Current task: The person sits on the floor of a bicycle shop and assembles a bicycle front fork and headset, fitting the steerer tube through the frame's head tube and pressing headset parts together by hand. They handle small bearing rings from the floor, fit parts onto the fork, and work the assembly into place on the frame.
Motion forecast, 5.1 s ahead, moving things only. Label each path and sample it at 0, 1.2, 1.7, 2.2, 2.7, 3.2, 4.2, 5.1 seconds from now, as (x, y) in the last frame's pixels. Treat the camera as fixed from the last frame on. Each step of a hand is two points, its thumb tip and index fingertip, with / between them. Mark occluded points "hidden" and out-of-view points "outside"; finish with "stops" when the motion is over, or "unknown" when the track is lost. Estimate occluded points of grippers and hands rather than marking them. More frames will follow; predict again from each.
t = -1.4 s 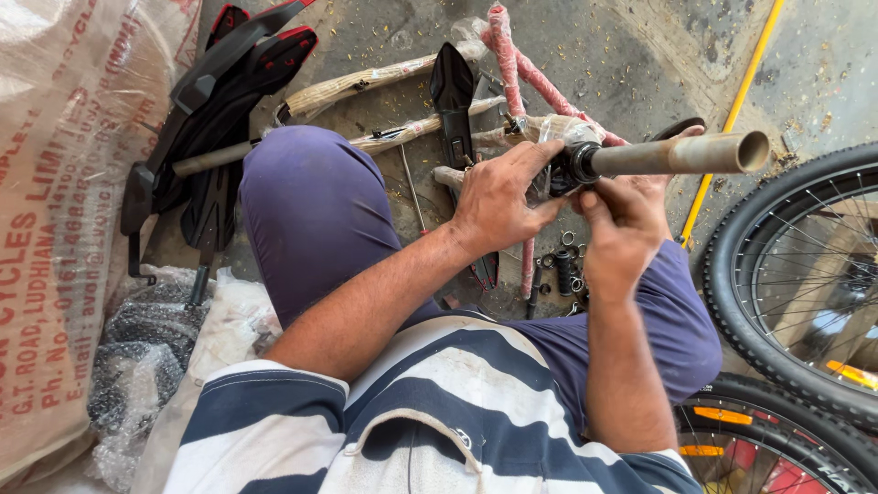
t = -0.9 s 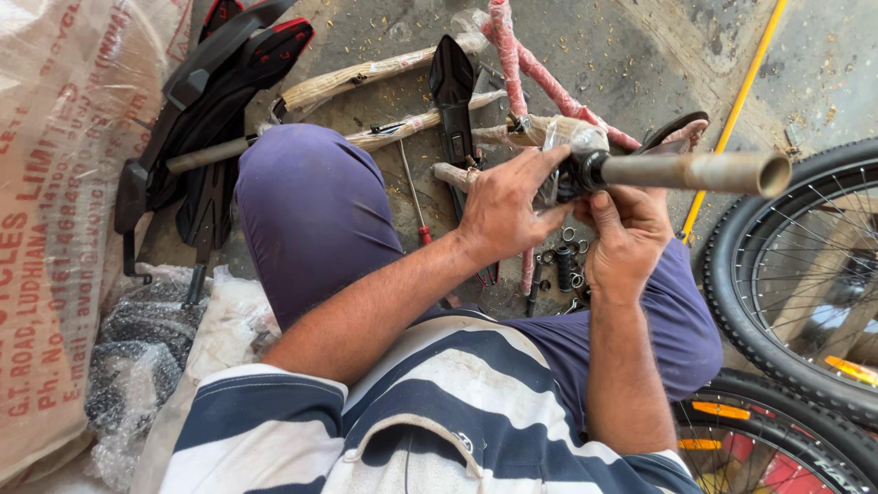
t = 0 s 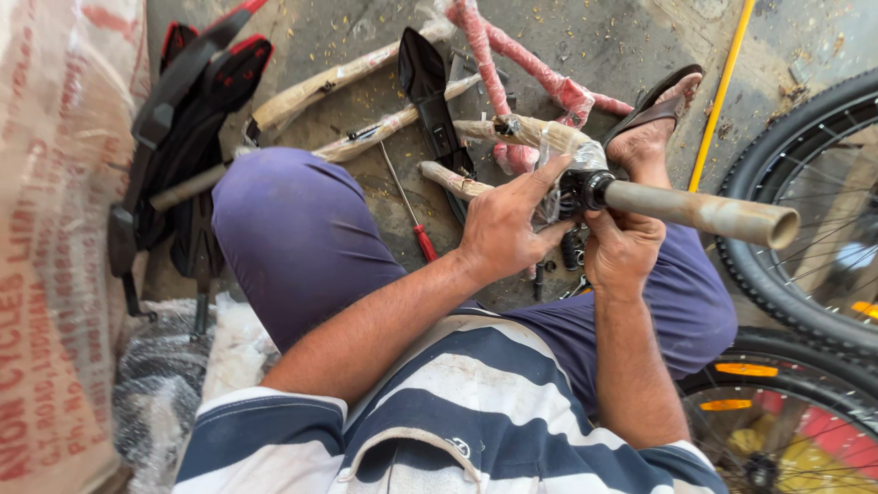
plastic-wrapped bicycle fork with steel steerer tube: (587, 189) (555, 178) (549, 173) (524, 168) (512, 164) (504, 150) (506, 155) (475, 100)
small dark bolt: hidden hidden hidden hidden hidden (530, 163) (564, 176) hidden
left hand: (570, 228)/(566, 151) (549, 223)/(544, 148) (546, 220)/(544, 149) (524, 212)/(522, 141) (515, 204)/(513, 131) (503, 191)/(495, 119) (507, 194)/(496, 130) (492, 126)/(470, 80)
right hand: (587, 205)/(606, 183) (559, 201)/(565, 186) (555, 196)/(559, 186) (537, 187)/(548, 178) (524, 183)/(536, 162) (530, 180)/(543, 166) (566, 184)/(572, 178) (470, 218)/(472, 194)

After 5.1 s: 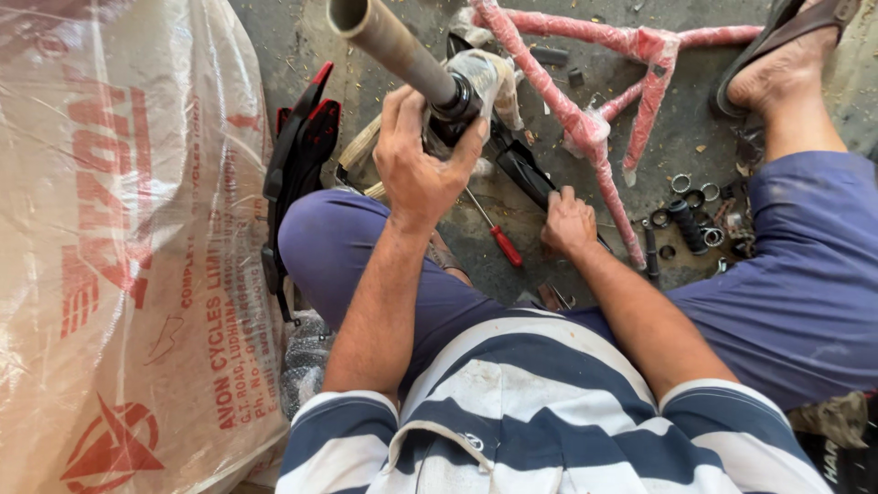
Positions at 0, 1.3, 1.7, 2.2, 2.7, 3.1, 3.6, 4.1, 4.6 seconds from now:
plastic-wrapped bicycle fork with steel steerer tube: (456, 104) (454, 97) (469, 103) (498, 85) (520, 73) (496, 80) (534, 107) (525, 88) (550, 103)
black and red plastic mudguard: (510, 151) (535, 203) (529, 174) (536, 138) (552, 134) (538, 126) (527, 134) (512, 132) (511, 121)
left hand: (482, 122)/(444, 87) (474, 118)/(446, 80) (479, 128)/(455, 89) (463, 92)/(469, 82) (469, 72)/(484, 74) (445, 61)/(476, 53) (477, 68)/(501, 57) (475, 68)/(484, 56) (530, 107)/(522, 78)
right hand: (544, 210)/(545, 185) (622, 282)/(581, 252) (635, 251)/(574, 219) (660, 234)/(597, 202) (676, 222)/(618, 192) (648, 158)/(633, 131) (498, 139)/(476, 54) (491, 139)/(478, 37) (517, 160)/(505, 41)

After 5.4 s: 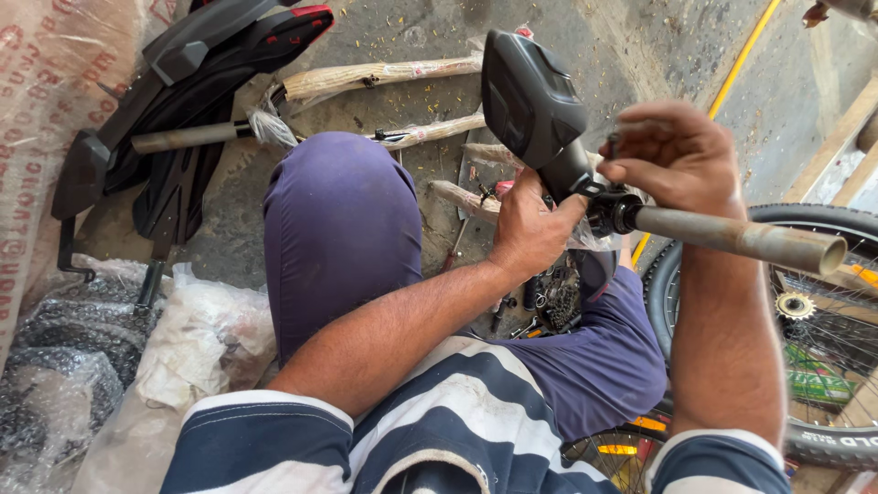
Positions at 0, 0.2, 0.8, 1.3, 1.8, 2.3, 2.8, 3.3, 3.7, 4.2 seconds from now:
plastic-wrapped bicycle fork with steel steerer tube: (612, 213) (608, 210) (606, 211) (606, 206) (606, 207) (606, 204) (602, 196) (597, 198) (593, 196) (590, 191)
black and red plastic mudguard: (573, 189) (566, 180) (561, 181) (560, 177) (559, 178) (558, 175) (559, 165) (557, 167) (559, 172) (553, 174)
left hand: (585, 194)/(571, 177) (581, 192)/(564, 173) (578, 198)/(561, 177) (577, 193)/(558, 162) (578, 192)/(559, 165) (576, 189)/(557, 165) (572, 181)/(558, 156) (569, 181)/(567, 162) (554, 159)/(563, 151) (550, 163)/(548, 153)
right hand: (621, 168)/(631, 133) (603, 164)/(605, 136) (578, 163)/(576, 145) (584, 166)/(575, 149) (588, 167)/(578, 153) (591, 165)/(577, 154) (627, 195)/(585, 161) (605, 229)/(576, 160) (597, 227)/(574, 162) (593, 228)/(570, 160)

